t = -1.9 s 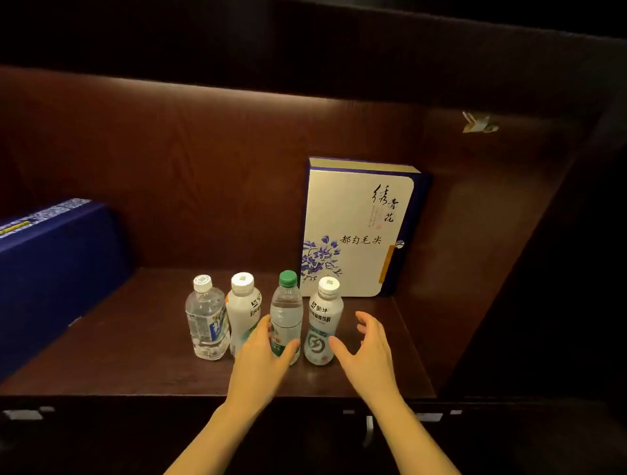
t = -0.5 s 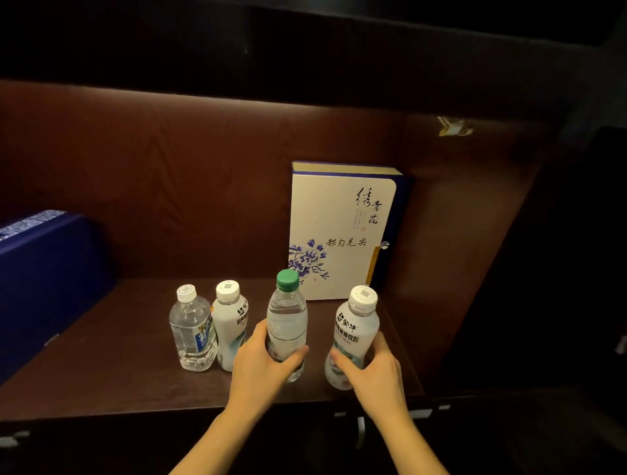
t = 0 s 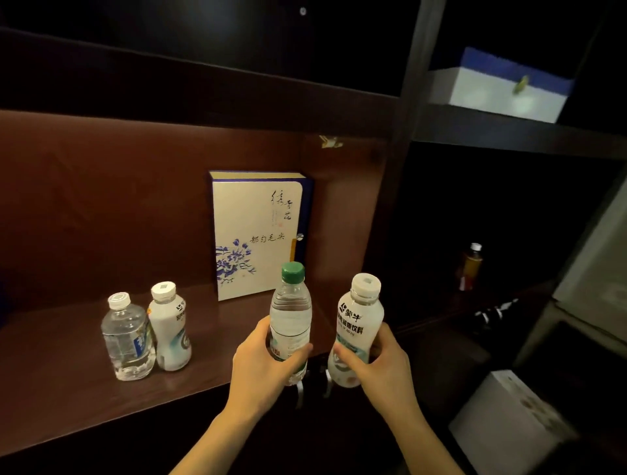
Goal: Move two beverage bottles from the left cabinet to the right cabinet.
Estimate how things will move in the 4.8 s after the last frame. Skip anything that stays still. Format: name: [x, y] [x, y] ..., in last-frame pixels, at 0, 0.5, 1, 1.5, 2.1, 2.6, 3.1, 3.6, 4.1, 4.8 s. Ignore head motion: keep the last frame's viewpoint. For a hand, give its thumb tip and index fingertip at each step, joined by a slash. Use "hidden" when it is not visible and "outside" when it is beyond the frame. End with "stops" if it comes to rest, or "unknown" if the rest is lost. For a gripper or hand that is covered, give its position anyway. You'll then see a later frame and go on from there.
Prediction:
green-capped water bottle: [291, 323] [422, 326] [489, 306] [466, 273] [441, 259] [428, 264] [417, 269] [413, 271] [416, 270] [418, 276]
white drink bottle with teal label: [356, 330] [506, 351] [566, 326] [524, 284] [482, 263] [460, 262] [443, 268] [443, 268] [441, 268] [454, 267]
left hand: [310, 349]/[290, 318] [446, 357]/[421, 325] [512, 331]/[490, 305] [484, 291]/[467, 274] [455, 271]/[441, 256] [444, 274]/[425, 264] [433, 277]/[414, 270] [430, 279]/[411, 271] [436, 280]/[406, 269] [427, 311]/[397, 295]
right hand: [335, 352]/[354, 322] [477, 365]/[499, 340] [541, 338]/[559, 317] [506, 295]/[521, 281] [473, 272]/[479, 261] [455, 271]/[457, 260] [443, 277]/[440, 267] [444, 276]/[440, 266] [443, 282]/[441, 267] [446, 296]/[442, 278]

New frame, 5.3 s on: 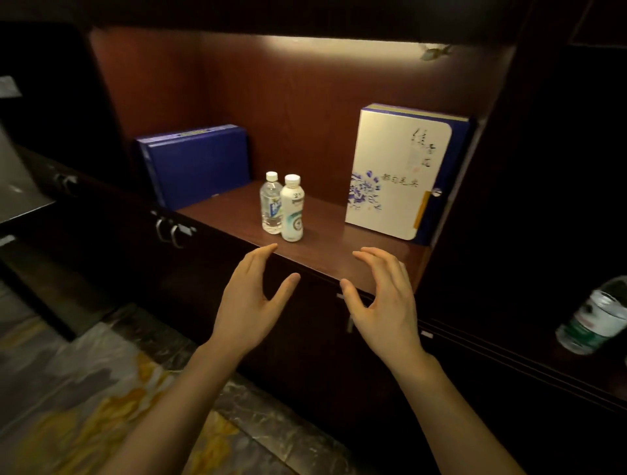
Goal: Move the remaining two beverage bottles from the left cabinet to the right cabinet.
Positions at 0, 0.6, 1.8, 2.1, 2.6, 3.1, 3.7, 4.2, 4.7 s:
white drink bottle with teal label: [292, 209] [292, 209] [298, 206] [316, 214] [402, 276] [591, 422] [625, 388] [596, 328] [567, 304]
clear bottle with white cap and blue label: [271, 204] [271, 204] [276, 203] [288, 209] [355, 248] [482, 337] [522, 311] [511, 277] [494, 272]
left hand: [296, 273]/[276, 241] [265, 218]/[251, 203] [282, 208]/[277, 199] [293, 213]/[289, 204] [362, 256]/[359, 242] [499, 361]/[491, 326] [549, 325]/[529, 299] [536, 285]/[517, 268] [520, 278]/[500, 263]
right hand: [345, 282]/[355, 254] [302, 215]/[316, 199] [286, 212]/[306, 205] [302, 218]/[324, 211] [378, 276]/[412, 267] [540, 404]/[610, 405] [580, 373]/outside [566, 320]/[610, 317] [546, 299]/[571, 293]

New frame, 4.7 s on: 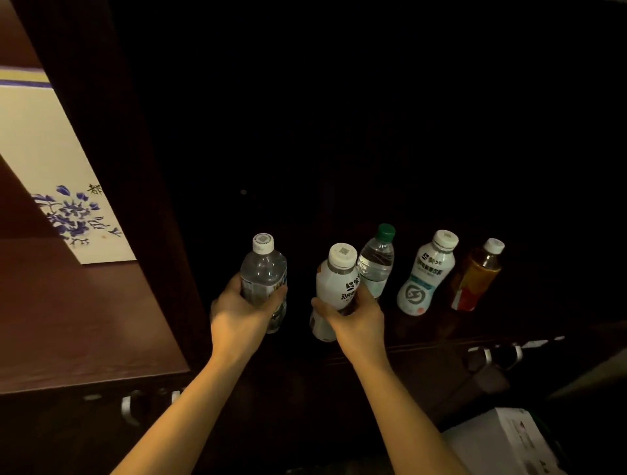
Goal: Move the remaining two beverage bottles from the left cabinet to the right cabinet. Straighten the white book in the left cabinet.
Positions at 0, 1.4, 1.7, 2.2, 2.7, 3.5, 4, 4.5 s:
white drink bottle with teal label: [335, 292] [322, 279] [323, 280] [316, 284] stops
clear bottle with white cap and blue label: [264, 282] [267, 286] [270, 287] [260, 297] stops
white book-shaped box with blue flowers: [61, 176] [61, 176] [61, 176] [61, 176] [61, 176] [61, 176] [94, 163] [107, 160]
left hand: [284, 287]/[262, 274] [290, 305]/[252, 271] [290, 318]/[252, 281] [241, 371]/[229, 335] outside outside [17, 208]/[21, 208] [26, 183]/[46, 185]
right hand: [314, 300]/[335, 277] [310, 298]/[331, 259] [323, 311]/[342, 268] [305, 352]/[310, 327] outside [100, 253]/[114, 247] unknown

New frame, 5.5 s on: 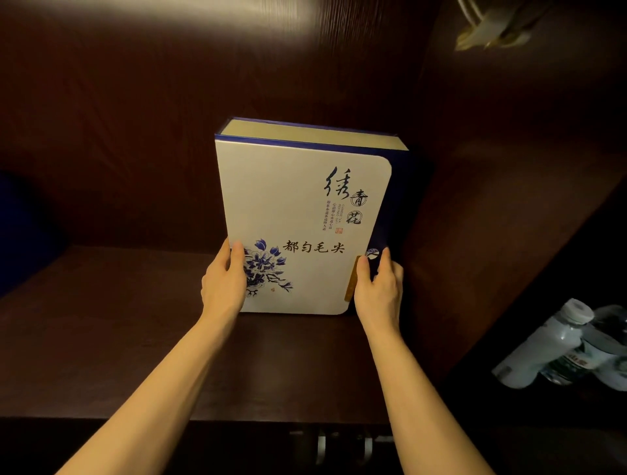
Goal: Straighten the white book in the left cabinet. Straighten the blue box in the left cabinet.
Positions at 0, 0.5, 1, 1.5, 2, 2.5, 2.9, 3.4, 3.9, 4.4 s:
white book-shaped box with blue flowers: [309, 223] [302, 248] [299, 274] [300, 272] [304, 277] [304, 277] [304, 277] [304, 277] hidden hidden
blue box with patterned stripe: [25, 235] [25, 235] [25, 235] [25, 235] [25, 235] [25, 235] [25, 235] [25, 235] outside outside
left hand: [234, 241]/[236, 233] [209, 272]/[222, 264] [191, 305]/[202, 307] [194, 305]/[205, 304] [209, 327]/[197, 304] [19, 455]/[28, 451] outside outside outside outside
right hand: [365, 256]/[390, 245] [368, 289]/[396, 272] [373, 336]/[403, 309] [370, 336]/[402, 306] [367, 349]/[405, 307] [200, 440]/[202, 428] outside outside outside outside

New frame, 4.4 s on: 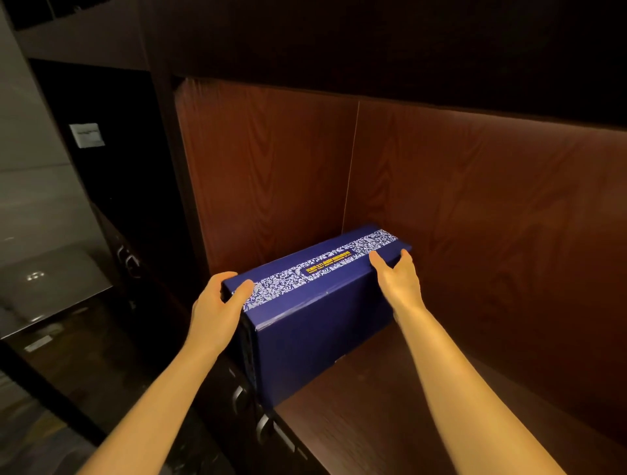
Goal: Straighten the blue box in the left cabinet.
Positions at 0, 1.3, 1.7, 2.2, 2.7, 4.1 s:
blue box with patterned stripe: [318, 311] [338, 331] [337, 330] [340, 332] [377, 348] [371, 347]
left hand: [250, 281]/[238, 274] [310, 279]/[293, 270] [349, 232]/[331, 218] [348, 236]/[334, 222] [339, 241]/[322, 228] [308, 270]/[282, 250]
right hand: [373, 251]/[405, 247] [393, 285]/[403, 266] [347, 410]/[379, 331] [368, 393]/[378, 345] [465, 383]/[459, 350] [502, 336]/[481, 331]

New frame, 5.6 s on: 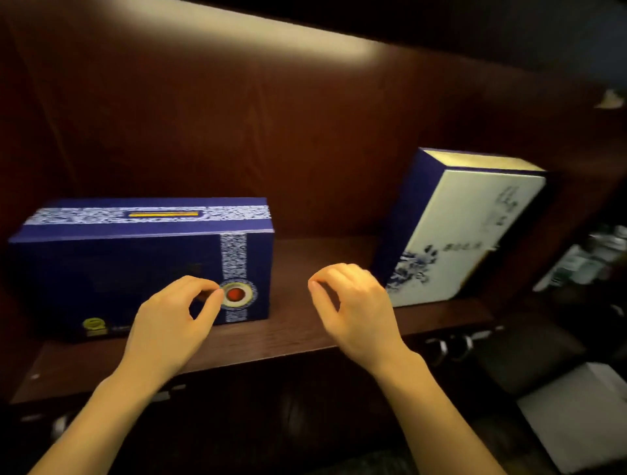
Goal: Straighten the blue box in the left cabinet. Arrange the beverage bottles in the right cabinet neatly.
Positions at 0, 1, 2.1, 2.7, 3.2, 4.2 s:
left hand: [219, 295]/[221, 293] outside outside [605, 274]/[600, 270] [596, 276]/[569, 252] [591, 272]/[570, 259]
right hand: [316, 283]/[314, 286] outside outside outside [611, 267]/[614, 253] [603, 270]/[595, 255]

